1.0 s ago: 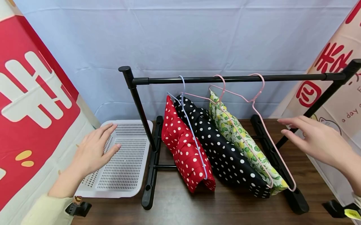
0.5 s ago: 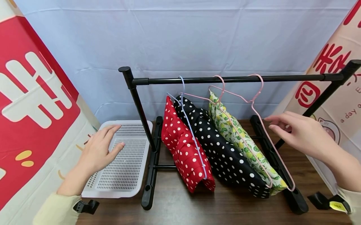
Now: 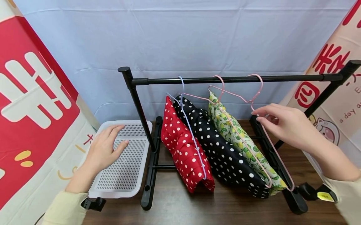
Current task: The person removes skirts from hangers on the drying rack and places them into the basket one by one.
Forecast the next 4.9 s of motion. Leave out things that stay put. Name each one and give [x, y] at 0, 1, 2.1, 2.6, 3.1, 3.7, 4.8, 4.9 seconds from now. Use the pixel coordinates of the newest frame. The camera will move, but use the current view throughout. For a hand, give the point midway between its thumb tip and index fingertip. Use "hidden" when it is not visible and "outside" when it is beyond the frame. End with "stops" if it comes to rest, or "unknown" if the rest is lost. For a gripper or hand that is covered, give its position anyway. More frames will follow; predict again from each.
left hand: [131, 134] [140, 134] [151, 140] [155, 143] [158, 146] [158, 147] [163, 150] [163, 151]
right hand: [260, 117] [229, 108] [202, 109] [191, 109] [186, 108] stops

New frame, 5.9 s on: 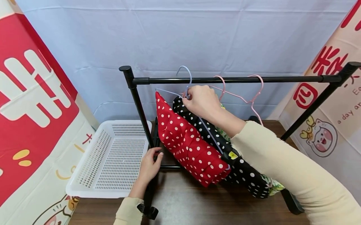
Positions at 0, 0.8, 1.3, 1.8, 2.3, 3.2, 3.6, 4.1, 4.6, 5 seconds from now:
red polka-dot skirt: [187, 144] [190, 143] [192, 142] [192, 143] [190, 146] [185, 146] [181, 147] [175, 148] [170, 147] [167, 146]
light blue wire hanger: [197, 114] [200, 111] [203, 110] [207, 112] [208, 113] stops
left hand: [166, 150] [173, 147] [177, 145] [174, 147] [170, 148] [157, 143] [154, 142] [146, 141] [138, 139] [130, 139]
right hand: [190, 100] [193, 96] [197, 94] [201, 97] [202, 99] [206, 100] stops

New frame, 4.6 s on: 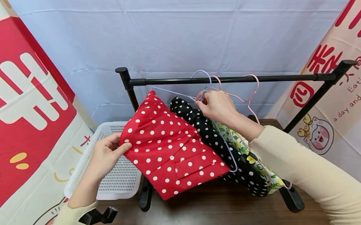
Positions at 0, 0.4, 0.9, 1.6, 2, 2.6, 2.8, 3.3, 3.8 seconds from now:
red polka-dot skirt: [168, 148] [165, 146] [159, 143] [153, 140] [149, 137] [146, 134] [145, 133] [141, 131] [136, 129]
left hand: [135, 140] [127, 140] [116, 139] [100, 136] [90, 132] [83, 128] [82, 127] [73, 123] [62, 120]
right hand: [200, 102] [202, 101] [204, 104] [202, 102] [202, 102] [204, 103] stops

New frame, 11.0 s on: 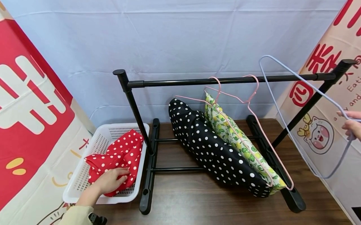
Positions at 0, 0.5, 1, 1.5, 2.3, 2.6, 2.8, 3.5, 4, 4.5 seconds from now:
light blue wire hanger: hidden hidden hidden [311, 136] [301, 130] [296, 127] [292, 125] [279, 119] [275, 110] [269, 111]
left hand: [134, 176] [132, 174] [132, 169] [139, 166] [146, 163] [149, 161] [152, 161] [160, 159] [165, 161] [167, 160]

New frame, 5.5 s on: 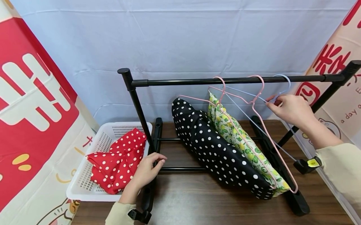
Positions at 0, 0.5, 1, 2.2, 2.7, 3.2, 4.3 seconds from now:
left hand: [170, 160] [171, 161] [170, 157] [174, 152] [177, 152] [179, 152] [184, 155]
right hand: [274, 107] [273, 107] [282, 105] [260, 108] [245, 107] [233, 107] [219, 107]

